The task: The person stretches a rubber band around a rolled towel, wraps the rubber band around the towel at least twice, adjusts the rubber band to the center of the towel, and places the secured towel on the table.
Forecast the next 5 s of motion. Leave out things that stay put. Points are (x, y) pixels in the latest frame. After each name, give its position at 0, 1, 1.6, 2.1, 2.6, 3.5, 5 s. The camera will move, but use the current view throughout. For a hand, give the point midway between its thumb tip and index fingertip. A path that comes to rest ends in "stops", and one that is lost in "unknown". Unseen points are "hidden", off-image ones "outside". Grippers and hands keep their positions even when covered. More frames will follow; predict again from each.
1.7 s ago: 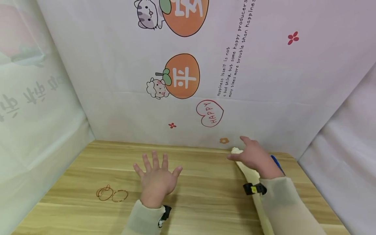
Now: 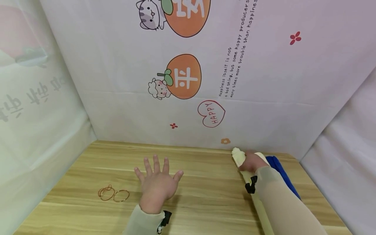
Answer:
pale yellow rolled towel: (255, 197) (251, 189) (247, 177) (245, 173) (245, 173) (242, 175) (240, 187)
orange-red rubber band: (122, 196) (122, 196) (122, 196) (122, 196) hidden hidden (133, 196)
left hand: (178, 165) (177, 166) (177, 165) (177, 166) (171, 169) (130, 199) (132, 196)
right hand: (246, 161) (246, 152) (239, 141) (234, 136) (231, 134) (220, 139) (213, 151)

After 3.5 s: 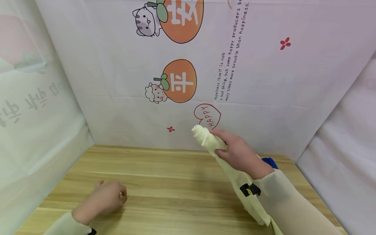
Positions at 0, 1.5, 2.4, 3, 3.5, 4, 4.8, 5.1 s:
pale yellow rolled towel: (234, 175) (232, 185) (229, 186) (230, 187) (229, 187) (229, 189) (225, 191) (227, 194)
orange-red rubber band: hidden (130, 198) (137, 174) (136, 174) (142, 178) (143, 180) (159, 168) (172, 164)
left hand: (128, 201) (129, 199) (136, 179) (143, 175) (152, 187) (154, 185) (172, 162) (183, 159)
right hand: (215, 141) (208, 153) (208, 155) (207, 156) (207, 156) (207, 158) (203, 162) (201, 163)

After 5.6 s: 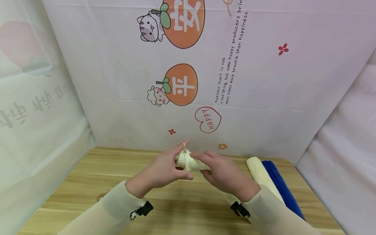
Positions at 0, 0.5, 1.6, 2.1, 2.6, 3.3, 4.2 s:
pale yellow rolled towel: (226, 196) (227, 197) (224, 198) (223, 198) (221, 196) (220, 193) (216, 189)
orange-red rubber band: (186, 161) (189, 161) (189, 162) (189, 162) (193, 167) (195, 166) (188, 155)
left hand: (195, 157) (199, 158) (194, 166) (196, 163) (200, 169) (193, 159) (174, 158)
right hand: (201, 163) (201, 165) (198, 166) (198, 166) (197, 167) (208, 161) (217, 144)

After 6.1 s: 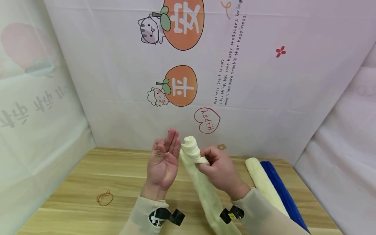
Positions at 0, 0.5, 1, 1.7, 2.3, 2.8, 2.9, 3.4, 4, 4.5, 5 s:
pale yellow rolled towel: (207, 193) (204, 187) (202, 190) (210, 195) (220, 195) (220, 195) (219, 195) (218, 194) (217, 195) stops
orange-red rubber band: (179, 149) (185, 158) (182, 154) (191, 151) (196, 166) (197, 162) (197, 161) (193, 161) (191, 156) (194, 157) (197, 160)
left hand: (165, 144) (178, 159) (187, 147) (197, 145) (205, 163) (201, 164) (200, 163) (196, 154) (193, 150) (196, 153) (200, 158)
right hand: (202, 160) (209, 149) (211, 150) (205, 161) (205, 165) (205, 164) (204, 162) (201, 159) (204, 160) (198, 162) (203, 164)

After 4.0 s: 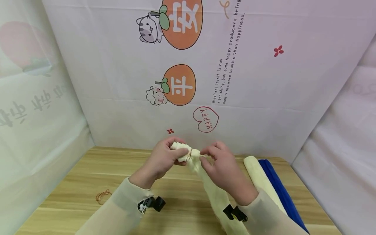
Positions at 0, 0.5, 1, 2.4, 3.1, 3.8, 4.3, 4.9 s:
pale yellow rolled towel: (216, 193) (217, 197) (217, 195) (210, 198) (207, 203) (203, 205) (202, 203) (204, 201)
orange-red rubber band: (190, 155) (193, 156) (196, 159) (192, 163) (189, 174) (186, 177) (185, 177) (188, 179)
left hand: (192, 149) (195, 152) (199, 157) (194, 156) (193, 167) (190, 166) (187, 166) (187, 170)
right hand: (203, 159) (197, 161) (202, 162) (198, 166) (197, 174) (192, 178) (194, 176) (197, 178)

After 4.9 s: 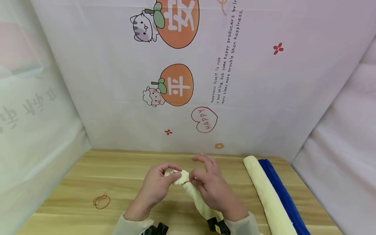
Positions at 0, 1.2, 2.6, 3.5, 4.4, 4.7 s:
pale yellow rolled towel: (202, 206) (200, 199) (196, 200) (197, 190) (197, 179) (197, 179)
orange-red rubber band: (186, 182) (184, 177) (183, 177) (181, 174) (181, 171) (181, 175)
left hand: (185, 173) (170, 165) (178, 157) (174, 161) (175, 168) (177, 166)

